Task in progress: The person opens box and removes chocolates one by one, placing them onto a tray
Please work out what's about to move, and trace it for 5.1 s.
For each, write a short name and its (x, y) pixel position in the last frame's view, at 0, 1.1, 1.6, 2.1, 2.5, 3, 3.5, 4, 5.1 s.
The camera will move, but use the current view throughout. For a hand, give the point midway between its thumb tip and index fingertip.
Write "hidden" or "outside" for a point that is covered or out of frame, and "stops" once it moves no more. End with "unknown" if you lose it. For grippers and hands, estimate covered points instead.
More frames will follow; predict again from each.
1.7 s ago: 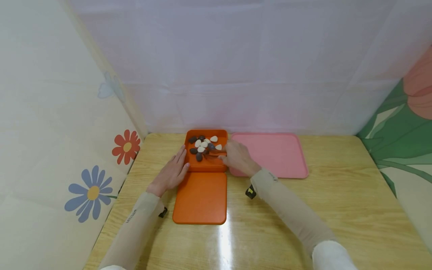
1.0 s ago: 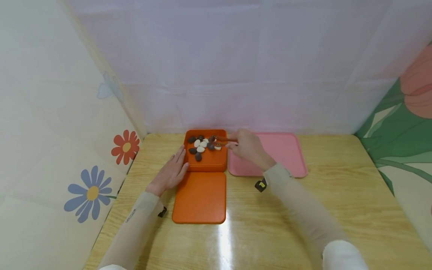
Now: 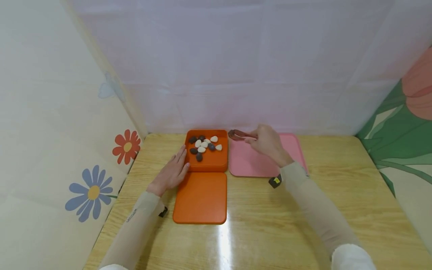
brown tongs: (244, 136) (249, 142) (248, 142) (247, 140) (242, 139) (233, 139) (226, 142) (226, 143) (221, 147)
square dark chocolate: (232, 134) (238, 142) stops
right hand: (238, 138) (246, 149) (244, 148) (242, 146) (236, 142) (226, 142) (221, 145) (221, 147) (216, 151)

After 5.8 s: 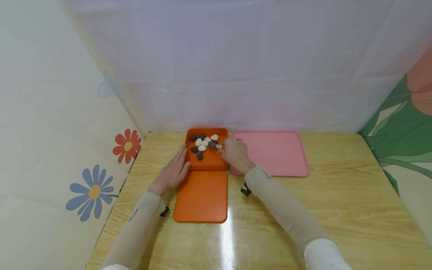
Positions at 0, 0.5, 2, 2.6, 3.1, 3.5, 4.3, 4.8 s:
brown tongs: (219, 147) (219, 147) (226, 143) (231, 142) (238, 142) (242, 142) (252, 143) (258, 144)
round dark chocolate: (212, 145) (212, 145) (218, 140) (222, 138) (227, 138) (233, 137) (242, 138) (248, 139)
right hand: (216, 152) (216, 152) (222, 148) (225, 147) (231, 145) (236, 146) (246, 146) (252, 147)

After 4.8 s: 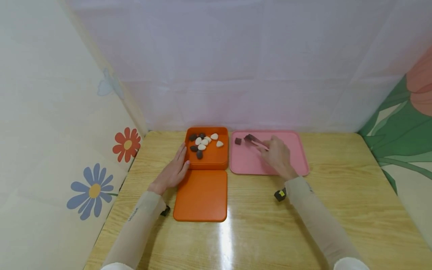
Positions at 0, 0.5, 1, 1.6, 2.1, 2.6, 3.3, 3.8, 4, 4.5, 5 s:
brown tongs: (258, 143) (258, 144) (258, 143) (250, 140) (243, 140) (236, 140) (226, 143) (219, 147) (218, 148) (216, 150) (215, 152)
right hand: (252, 146) (254, 147) (252, 145) (245, 143) (238, 143) (230, 144) (221, 147) (215, 150) (214, 151) (211, 152) (209, 153)

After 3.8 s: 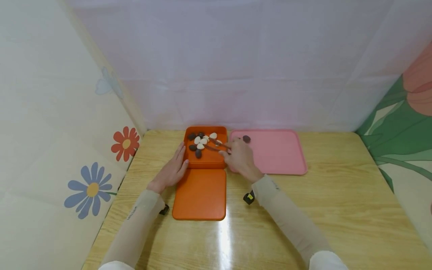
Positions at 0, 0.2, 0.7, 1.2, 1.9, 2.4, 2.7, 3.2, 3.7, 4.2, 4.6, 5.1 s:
brown tongs: (218, 146) (217, 147) (215, 149) (214, 151) (210, 153) (208, 153) (206, 154) (203, 154) (203, 155) (204, 152) (209, 151) (220, 149)
oval dark chocolate: (198, 154) (198, 154) (198, 154) (198, 154) (198, 154) (198, 154) (195, 154) (193, 153) (193, 153) (195, 150) (200, 150) (210, 146)
right hand: (214, 149) (213, 150) (210, 151) (208, 152) (204, 154) (202, 155) (202, 156) (198, 156) (197, 156) (199, 153) (204, 153) (214, 151)

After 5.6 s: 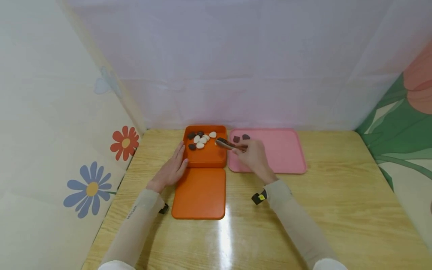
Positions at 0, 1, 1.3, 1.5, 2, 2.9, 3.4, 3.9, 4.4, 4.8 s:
brown tongs: (231, 146) (246, 151) (246, 151) (247, 150) (248, 148) (233, 141) (226, 139) (219, 140) (212, 141) (209, 144)
oval dark chocolate: (220, 143) (236, 147) stops
right hand: (226, 149) (241, 154) (241, 155) (242, 155) (244, 150) (230, 145) (223, 144) (214, 145) (207, 144) (204, 147)

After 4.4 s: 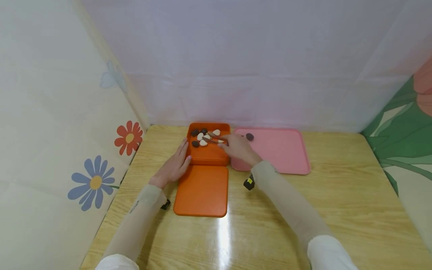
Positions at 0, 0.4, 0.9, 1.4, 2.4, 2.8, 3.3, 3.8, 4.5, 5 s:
brown tongs: (215, 139) (212, 142) (211, 143) (210, 144) (219, 140) (226, 141) (235, 143) (246, 146) (258, 149) (261, 151)
white chocolate: (203, 143) (203, 143) (203, 143) (203, 142) (211, 136) (217, 137) (225, 137) (236, 140) (249, 143) (251, 144)
right hand: (210, 142) (207, 145) (207, 152) (208, 152) (215, 143) (222, 145) (229, 148) (239, 147) (251, 152) (255, 154)

